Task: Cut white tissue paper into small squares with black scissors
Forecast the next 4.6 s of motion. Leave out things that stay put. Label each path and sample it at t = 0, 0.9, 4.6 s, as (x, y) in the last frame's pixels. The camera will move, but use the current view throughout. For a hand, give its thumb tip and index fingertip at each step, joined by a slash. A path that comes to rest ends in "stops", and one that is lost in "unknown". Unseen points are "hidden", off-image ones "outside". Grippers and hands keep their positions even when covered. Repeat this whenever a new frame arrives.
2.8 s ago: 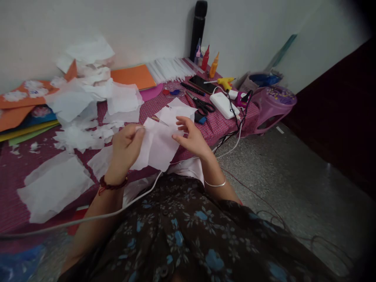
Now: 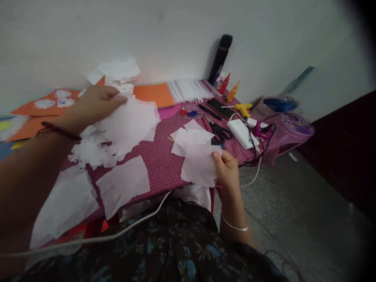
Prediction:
small white tissue sheet: (200, 164) (182, 160) (194, 140)
thin white tissue sheet: (129, 121) (154, 122) (154, 122)
large white tissue sheet: (66, 204) (66, 204) (137, 108)
left hand: (123, 100)/(118, 108) (165, 148)/(170, 138) (134, 109)/(129, 100)
right hand: (212, 153)/(211, 161) (171, 140)/(168, 146) unknown

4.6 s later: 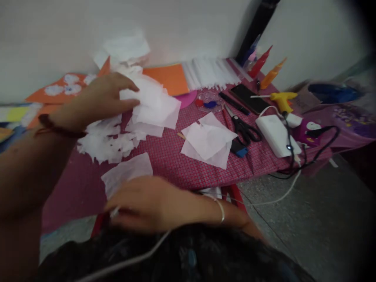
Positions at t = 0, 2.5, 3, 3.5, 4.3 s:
black scissors: (242, 127) (236, 125) (260, 109) (168, 206) (149, 205)
white tissue square: (126, 174) (126, 174) (126, 174) (128, 183) (132, 199)
left hand: (138, 100)/(134, 89) (107, 185)/(103, 170) (131, 228)/(133, 231) unknown

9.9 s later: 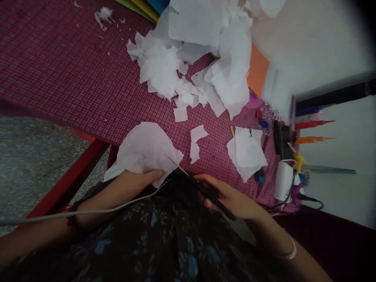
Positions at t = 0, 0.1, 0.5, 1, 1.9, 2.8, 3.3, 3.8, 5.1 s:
black scissors: (203, 189) (203, 189) (200, 186) (198, 186) (195, 184) (190, 180) (205, 170) (211, 184) (203, 189)
white tissue square: (147, 151) (148, 151) (149, 152) (157, 159) (157, 159) (161, 171) (159, 170) (143, 151) (147, 153)
left hand: (168, 167)/(166, 167) (167, 167)/(166, 163) (166, 163)/(165, 157) (171, 173)/(170, 165) (167, 165)/(172, 164) (172, 174)/(174, 175) (169, 170)/(173, 168) (164, 171)/(159, 184) (165, 169)/(160, 181)
right hand: (200, 205)/(187, 184) (199, 208)/(186, 184) (198, 202)/(188, 187) (200, 206)/(185, 185) (195, 201)/(188, 188) (190, 193)/(181, 184) (211, 177)/(199, 173) (220, 209)/(198, 181) (202, 206)/(189, 187)

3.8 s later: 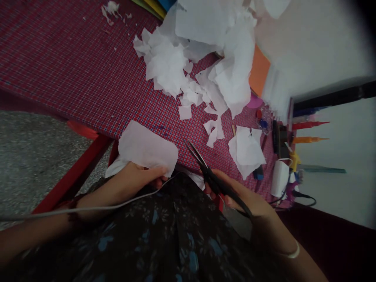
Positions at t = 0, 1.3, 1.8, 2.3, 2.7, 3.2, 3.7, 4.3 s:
black scissors: (215, 180) (206, 185) (208, 187) (209, 185) (209, 183) stops
white tissue square: (148, 148) (152, 150) (154, 151) (157, 153) stops
right hand: (224, 203)/(201, 177) (207, 201)/(193, 184) (203, 202)/(192, 184) (212, 204)/(196, 183) (214, 200)/(197, 182) (209, 202)/(198, 177) (210, 198)/(197, 178) (210, 197)/(198, 178)

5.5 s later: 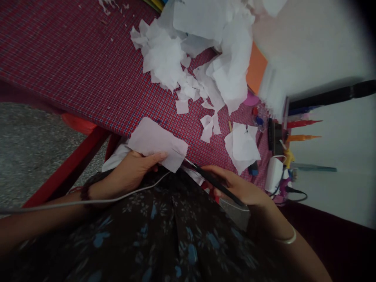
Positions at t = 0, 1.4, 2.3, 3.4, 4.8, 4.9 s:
black scissors: (209, 179) (211, 158) (230, 112) (230, 111) (222, 115) (224, 116)
white tissue square: (158, 143) (174, 109) (215, 45) (212, 28) (213, 63) (214, 64)
left hand: (170, 153)/(166, 154) (189, 124)/(192, 115) (225, 60)/(222, 54) (224, 42)/(224, 10) (214, 51)/(208, 52) (215, 58)/(207, 59)
right hand: (209, 196)/(194, 172) (223, 183)/(195, 151) (231, 126)/(212, 104) (234, 125)/(213, 107) (223, 126)/(208, 110) (226, 127)/(208, 111)

